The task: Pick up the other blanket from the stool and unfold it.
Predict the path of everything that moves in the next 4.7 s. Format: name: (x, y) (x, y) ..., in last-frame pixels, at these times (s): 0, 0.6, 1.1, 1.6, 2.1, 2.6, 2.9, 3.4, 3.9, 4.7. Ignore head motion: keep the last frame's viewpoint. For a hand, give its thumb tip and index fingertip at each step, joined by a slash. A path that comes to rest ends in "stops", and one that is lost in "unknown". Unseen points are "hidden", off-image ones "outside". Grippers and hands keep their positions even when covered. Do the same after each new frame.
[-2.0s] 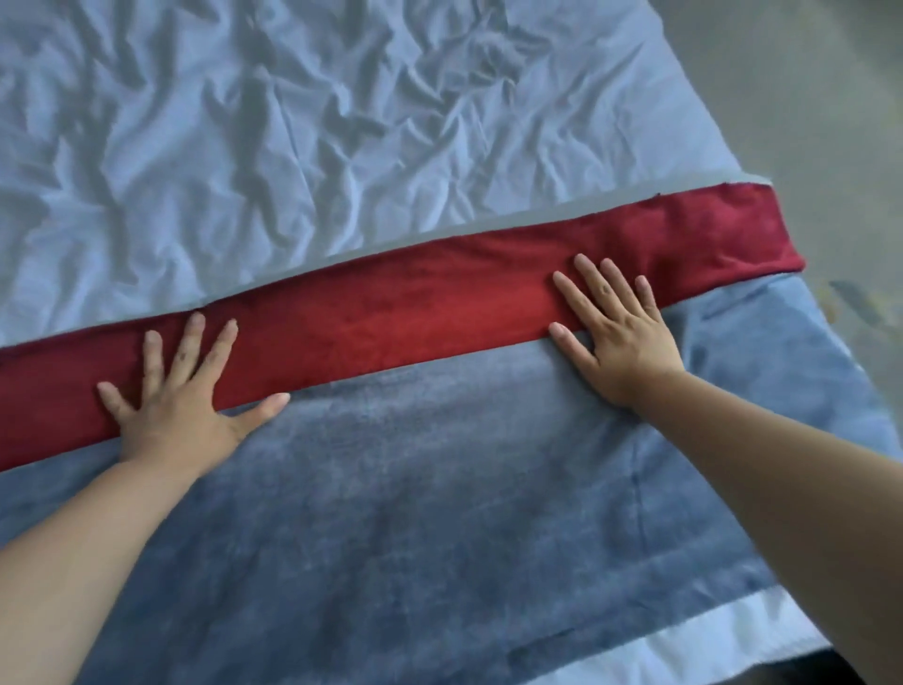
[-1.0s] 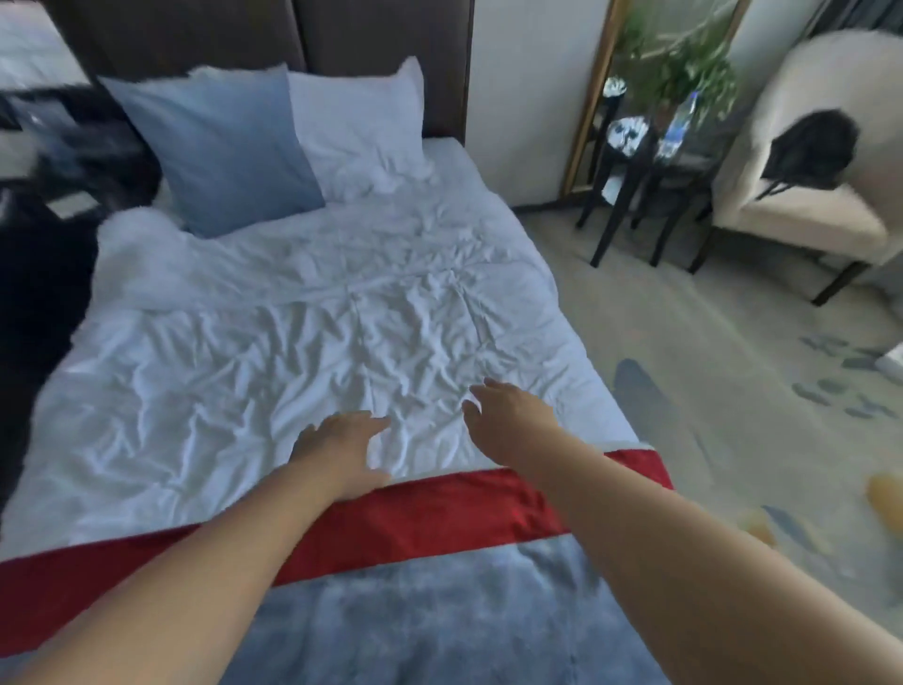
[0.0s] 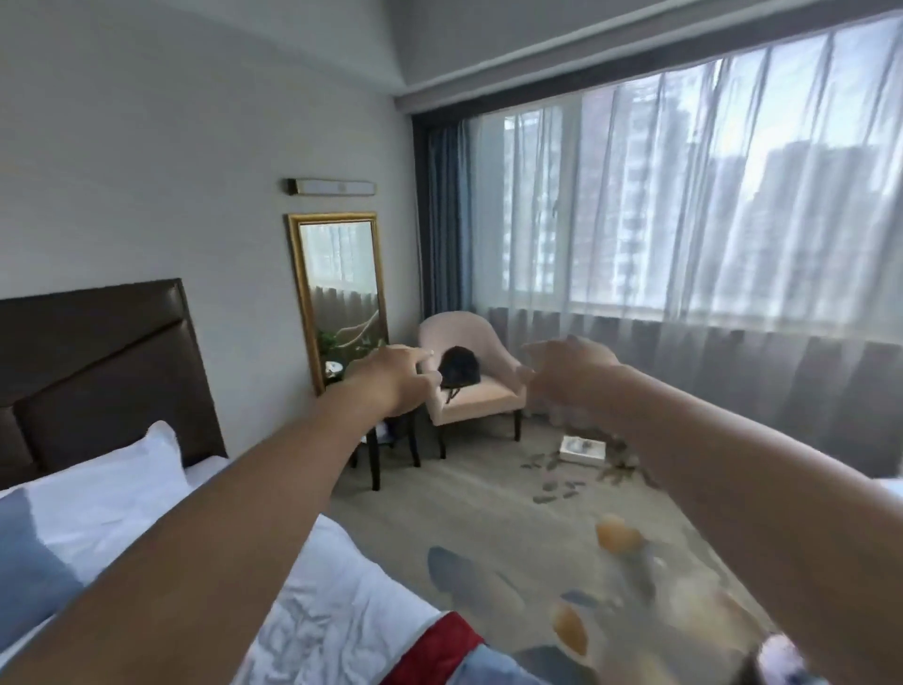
left hand: (438, 369)/(433, 345) outside outside outside outside outside outside outside outside outside
right hand: (514, 365)/(522, 360) outside outside outside outside outside outside outside outside outside

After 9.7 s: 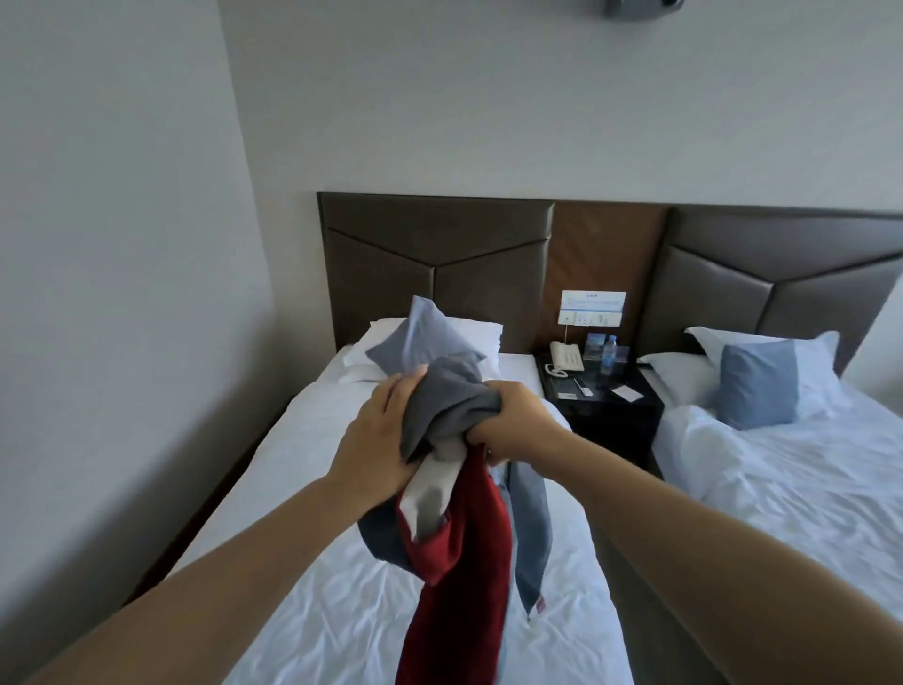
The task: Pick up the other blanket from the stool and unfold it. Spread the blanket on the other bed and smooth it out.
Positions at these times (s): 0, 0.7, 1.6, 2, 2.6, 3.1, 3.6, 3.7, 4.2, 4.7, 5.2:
blue-grey blanket with red stripe: (459, 516) (403, 494) (413, 523) (397, 554) (391, 599) (366, 573) (371, 602) (371, 602) (373, 620) (354, 662) (362, 661)
left hand: (437, 441)/(418, 366) (399, 377)/(398, 371) (328, 456)/(330, 459) (319, 453)/(314, 432) (214, 523)/(243, 525) (234, 491)/(261, 482) outside/(334, 655) outside/(344, 674) outside outside outside
right hand: (484, 432)/(477, 423) (395, 398)/(403, 375) (420, 372)/(446, 379) (464, 402)/(468, 408) (468, 496)/(485, 506) (425, 454)/(410, 446) (415, 666)/(403, 648) (420, 681)/(407, 665) outside outside outside

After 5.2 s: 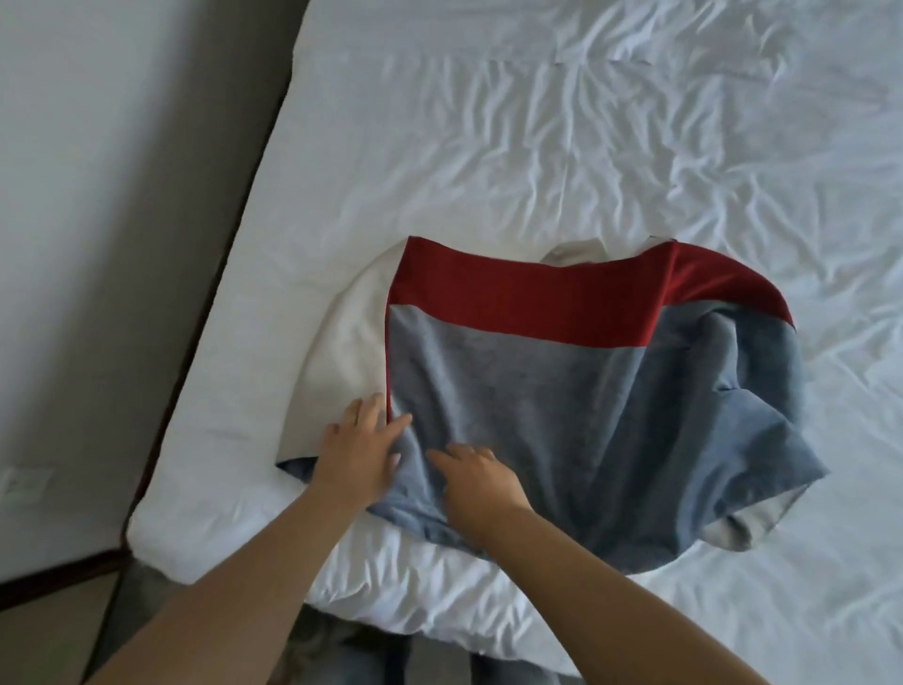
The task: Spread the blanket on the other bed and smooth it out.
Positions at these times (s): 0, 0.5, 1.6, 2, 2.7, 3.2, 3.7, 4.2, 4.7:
blue-grey blanket with red stripe: (543, 403) (519, 402) (341, 363) (383, 381) (315, 385) (281, 373) (258, 380) (287, 368) (324, 360)
left hand: (386, 472)/(400, 427) (381, 425)/(387, 410) (228, 389)/(229, 361) (281, 427)/(273, 406) (148, 388)/(155, 383) (169, 413)/(175, 394) (146, 436)/(154, 426) (181, 350)/(193, 339) (199, 320)/(194, 329)
right hand: (450, 493)/(428, 448) (379, 460)/(378, 427) (226, 402)/(225, 361) (273, 444)/(287, 404) (217, 457)/(213, 428) (171, 446)/(170, 440) (129, 464)/(129, 467) (188, 373)/(199, 351) (222, 354)/(239, 324)

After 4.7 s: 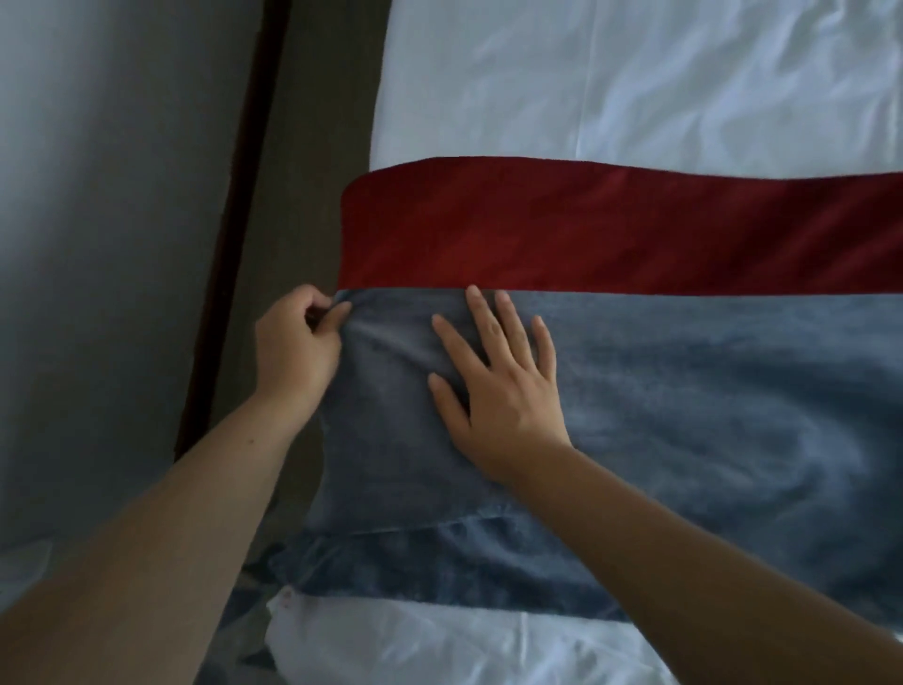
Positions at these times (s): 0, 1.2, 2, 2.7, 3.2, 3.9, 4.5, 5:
blue-grey blanket with red stripe: (607, 374) (819, 403) (877, 386) outside outside outside outside outside
left hand: (344, 304)/(337, 321) (874, 601)/(860, 524) outside outside outside outside outside outside
right hand: (438, 375)/(447, 316) (900, 512)/(899, 458) outside outside outside outside outside outside

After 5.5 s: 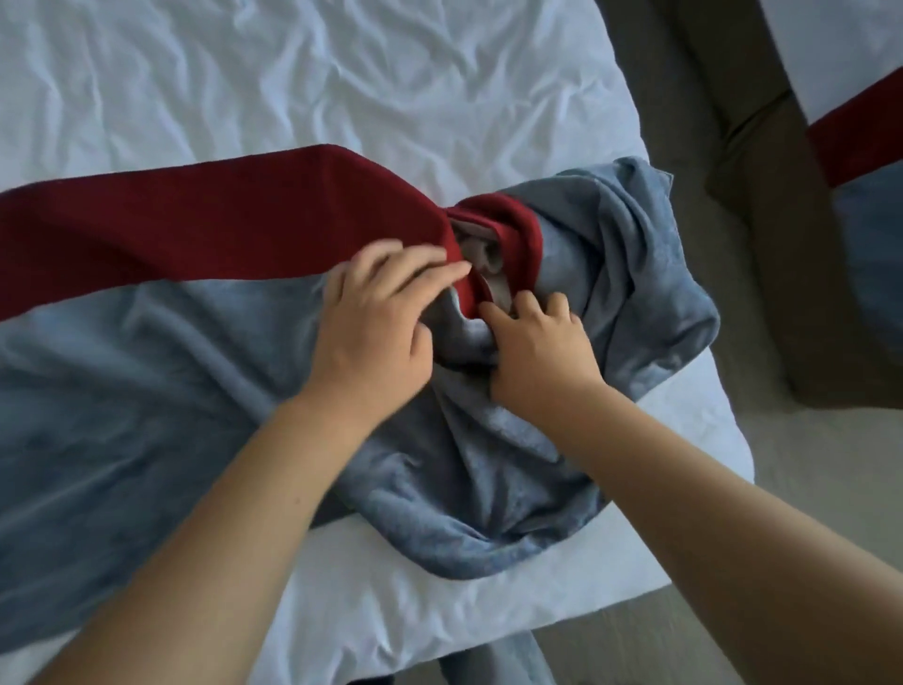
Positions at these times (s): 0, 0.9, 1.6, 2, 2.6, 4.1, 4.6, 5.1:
blue-grey blanket with red stripe: (339, 374) (309, 371) (340, 315) (309, 322) (259, 369) (3, 458) outside outside
left hand: (408, 319)/(459, 263) (405, 301)/(409, 273) (440, 287)/(423, 232) (413, 456)/(409, 391) (290, 527)/(305, 517) outside outside outside
right hand: (503, 371)/(491, 317) (498, 295)/(490, 304) (481, 265)/(501, 206) (438, 388)/(446, 328) (391, 499)/(366, 497) (23, 530)/(8, 505) outside outside

